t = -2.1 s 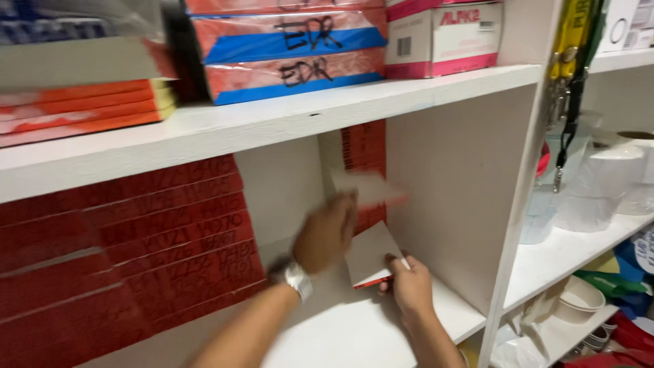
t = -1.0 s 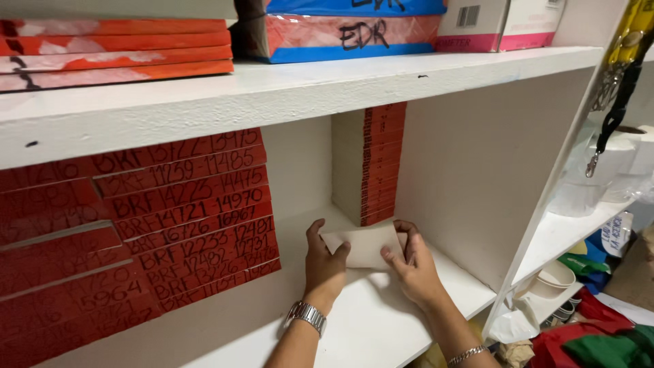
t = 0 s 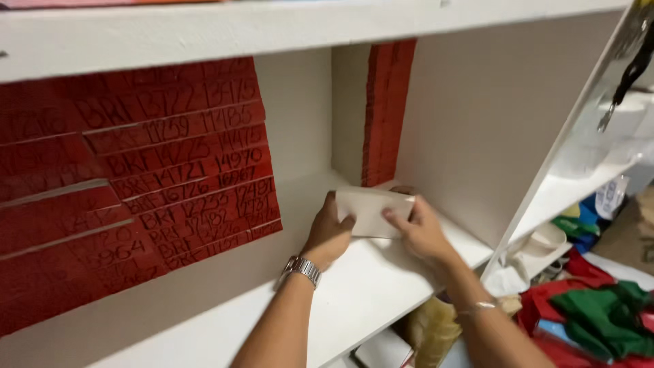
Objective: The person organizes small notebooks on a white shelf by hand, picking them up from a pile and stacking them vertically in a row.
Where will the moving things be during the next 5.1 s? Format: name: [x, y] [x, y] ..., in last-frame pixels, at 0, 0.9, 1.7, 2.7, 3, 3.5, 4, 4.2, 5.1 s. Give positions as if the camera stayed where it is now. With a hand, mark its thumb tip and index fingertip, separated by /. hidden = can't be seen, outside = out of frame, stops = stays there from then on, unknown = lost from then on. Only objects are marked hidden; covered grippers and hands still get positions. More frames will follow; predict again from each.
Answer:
white notebook with red spine: [373, 213] outside outside hidden hidden hidden hidden hidden hidden
left hand: [357, 219]/[341, 196] [385, 245]/[382, 244] [382, 245]/[382, 244] [387, 238]/[387, 237] [383, 239]/[386, 238] [379, 238]/[382, 241] [377, 226]/[382, 229] [356, 199]/[374, 205] [347, 202]/[343, 190]
right hand: [385, 216]/[392, 205] outside outside [443, 295]/[446, 264] [405, 150]/[418, 113] [364, 57]/[371, 49] [365, 64]/[371, 61] [377, 109]/[375, 110] [387, 70]/[393, 41]

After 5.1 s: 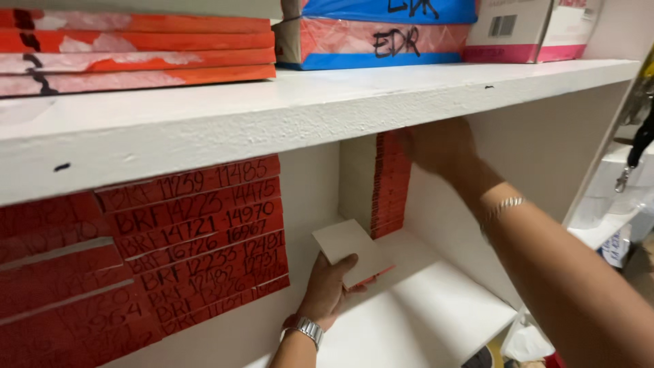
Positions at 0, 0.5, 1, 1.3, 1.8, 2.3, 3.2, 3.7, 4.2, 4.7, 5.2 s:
white notebook with red spine: [352, 252] [362, 258] [361, 258] [359, 269] [329, 249] [333, 240] hidden hidden hidden hidden hidden
yellow printed notebook: hidden hidden hidden [355, 232] [366, 245] [372, 256] [389, 275] [383, 281] outside outside outside
left hand: [358, 262]/[352, 248] [361, 265]/[360, 249] [352, 260]/[353, 250] [328, 242]/[355, 249] [358, 261]/[351, 245] [365, 257]/[356, 241] [368, 290]/[367, 269] [376, 295]/[358, 255] [371, 295]/[378, 270] [375, 293]/[379, 272] [376, 297]/[381, 272]
right hand: [395, 132]/[400, 106] [379, 110]/[377, 89] [403, 124]/[397, 124] [378, 246]/[373, 242] [376, 267]/[388, 239] [370, 272]/[373, 256] [400, 293]/[406, 254] [404, 287]/[393, 257] outside outside outside

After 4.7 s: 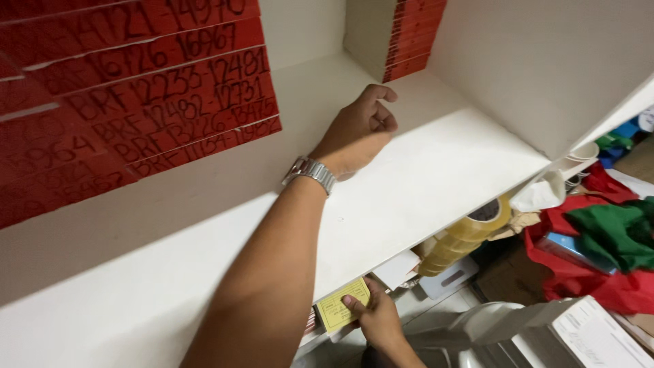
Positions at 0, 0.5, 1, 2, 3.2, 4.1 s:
yellow printed notebook: [342, 306] [339, 309] [338, 302] [333, 285] [340, 275] [340, 275]
left hand: [389, 136]/[396, 110] [390, 140]/[399, 111] [387, 142]/[403, 118] [388, 200]/[387, 187] [381, 155]/[378, 167] [390, 156]/[380, 151]
right hand: [346, 303]/[351, 288] [346, 308]/[351, 292] [346, 309]/[363, 289] [317, 344]/[352, 277] [450, 289]/[435, 257] outside

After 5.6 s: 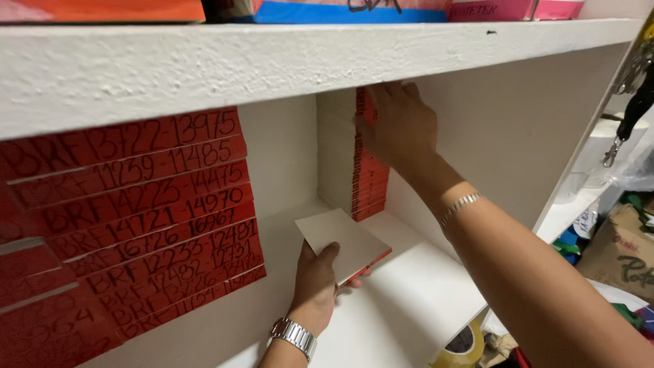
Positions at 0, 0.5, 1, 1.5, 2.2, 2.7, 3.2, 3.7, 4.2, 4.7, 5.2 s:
white notebook with red spine: [343, 244] [342, 244] [338, 243] [328, 270] hidden hidden hidden hidden hidden hidden hidden
white printed notebook: hidden hidden hidden [337, 236] [336, 334] [320, 365] outside outside outside stops
left hand: [336, 254]/[339, 247] [334, 254]/[334, 232] [331, 254]/[329, 233] [296, 242]/[330, 236] outside/[299, 343] outside outside outside outside outside outside
right hand: [356, 126]/[367, 94] [353, 89]/[362, 83] [377, 82]/[380, 71] [348, 263]/[357, 263] [372, 350]/[376, 323] outside/[354, 315] outside/[358, 364] outside outside outside outside

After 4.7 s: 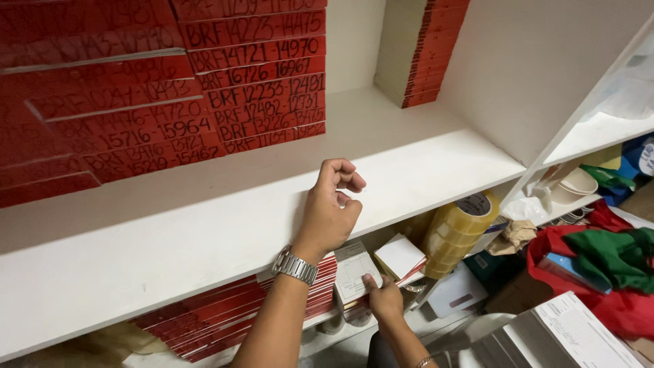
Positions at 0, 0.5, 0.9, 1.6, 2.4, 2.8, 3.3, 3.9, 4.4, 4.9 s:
white notebook with red spine: hidden hidden hidden hidden hidden hidden [385, 71] [381, 111] stops
left hand: [353, 208]/[354, 178] [354, 208]/[354, 178] [355, 208]/[356, 178] [369, 189]/[368, 172] [405, 141]/[403, 144] [397, 132]/[400, 131] [356, 96]/[379, 103] [378, 120]/[382, 115] [376, 120]/[375, 113] [358, 99]/[380, 106]

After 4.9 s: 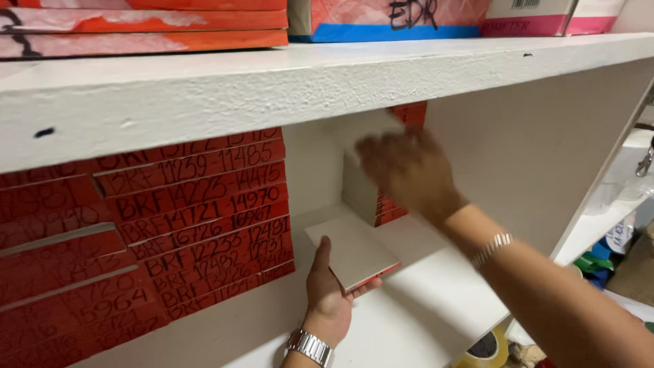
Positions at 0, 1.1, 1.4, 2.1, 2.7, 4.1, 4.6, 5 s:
white notebook with red spine: [363, 131] [391, 270] [388, 268] [390, 283] outside outside stops
left hand: [327, 244]/[352, 245] [367, 289]/[359, 262] [363, 287]/[361, 265] [372, 298]/[367, 280] outside/[365, 354] outside/[343, 349] stops
right hand: [369, 162]/[362, 156] [401, 280]/[413, 247] [405, 278]/[413, 254] [414, 290]/[421, 250] outside outside outside outside

